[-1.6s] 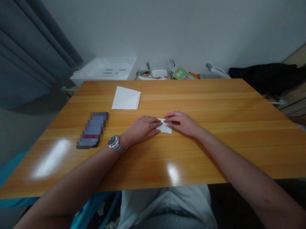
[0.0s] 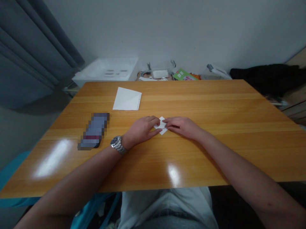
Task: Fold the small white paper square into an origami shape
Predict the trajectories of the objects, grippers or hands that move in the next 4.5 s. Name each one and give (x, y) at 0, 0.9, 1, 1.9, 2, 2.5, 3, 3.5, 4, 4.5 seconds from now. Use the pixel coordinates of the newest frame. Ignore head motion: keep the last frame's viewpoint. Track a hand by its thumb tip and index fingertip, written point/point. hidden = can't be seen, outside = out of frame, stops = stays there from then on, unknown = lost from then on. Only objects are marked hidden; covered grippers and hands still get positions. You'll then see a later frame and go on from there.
left hand: (161, 130)/(160, 126) (162, 131)/(165, 126) (163, 133)/(166, 126) (166, 137)/(168, 128) (166, 138)/(168, 128) (166, 138)/(170, 126) (166, 139)/(169, 128) stops
right hand: (168, 129)/(165, 130) (169, 124)/(165, 124) (169, 123)/(166, 124) (172, 123)/(167, 120) stops

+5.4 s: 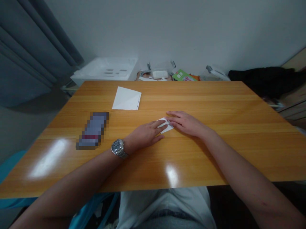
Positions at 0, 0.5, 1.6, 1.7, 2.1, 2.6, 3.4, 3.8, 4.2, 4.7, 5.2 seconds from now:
left hand: (163, 137)/(168, 126) (159, 132)/(167, 126) (158, 133)/(167, 128) (158, 133)/(167, 127) (160, 133)/(168, 127) (161, 134)/(169, 127) (162, 134)/(169, 128) (162, 134)/(170, 128) (163, 135)/(170, 127) stops

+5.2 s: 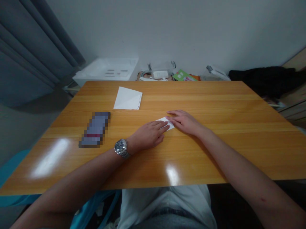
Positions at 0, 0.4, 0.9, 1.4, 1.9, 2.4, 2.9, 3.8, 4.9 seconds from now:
small folded white paper square: (165, 124) (165, 124) (164, 124) (163, 120) stops
left hand: (165, 136)/(170, 127) (166, 138)/(171, 129) (166, 140)/(171, 128) (162, 134)/(165, 124) (163, 136)/(166, 125) (163, 134)/(166, 125) (163, 133)/(166, 125) (159, 132)/(161, 120) (162, 133)/(165, 122)
right hand: (171, 121)/(166, 120) (170, 121)/(166, 119) (169, 121)/(166, 118) (171, 122)/(166, 117) (173, 121)/(166, 117) (171, 120)/(166, 116) (171, 119)/(166, 115) (166, 131)/(163, 115) unknown

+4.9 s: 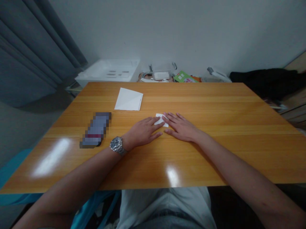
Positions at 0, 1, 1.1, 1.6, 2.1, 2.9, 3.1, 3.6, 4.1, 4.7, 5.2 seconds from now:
left hand: (162, 134)/(165, 124) (161, 135)/(165, 124) (161, 134)/(165, 123) (160, 132)/(164, 124) (158, 129)/(161, 121) (158, 130)/(162, 123) (159, 131)/(163, 123) (162, 133)/(164, 124) (162, 134)/(164, 123) (161, 136)/(166, 127) (162, 133)/(163, 126)

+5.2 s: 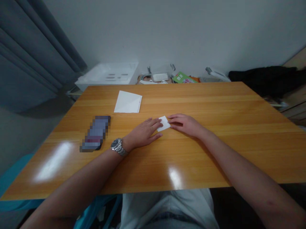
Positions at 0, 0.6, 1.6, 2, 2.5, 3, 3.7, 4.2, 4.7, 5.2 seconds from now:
left hand: (162, 135)/(163, 128) (161, 133)/(164, 125) (162, 131)/(164, 126) (160, 130)/(163, 126) (160, 125)/(162, 124) (159, 122)/(160, 115) (163, 138)/(169, 129) (162, 132)/(164, 125) (163, 132)/(164, 127) (162, 134)/(165, 130)

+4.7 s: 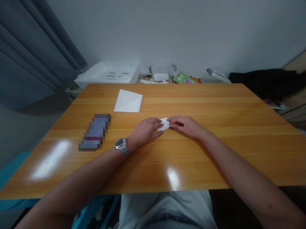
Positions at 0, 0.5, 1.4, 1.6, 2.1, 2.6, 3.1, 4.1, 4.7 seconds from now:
left hand: (163, 132)/(164, 127) (163, 134)/(165, 130) (164, 141)/(168, 135) (163, 139)/(168, 135) (165, 140)/(171, 132) (165, 140)/(170, 133) (165, 136)/(171, 133) (164, 140)/(172, 134) (163, 139)/(170, 138)
right hand: (172, 126)/(168, 126) (173, 125)/(169, 125) (171, 122)/(171, 123) stops

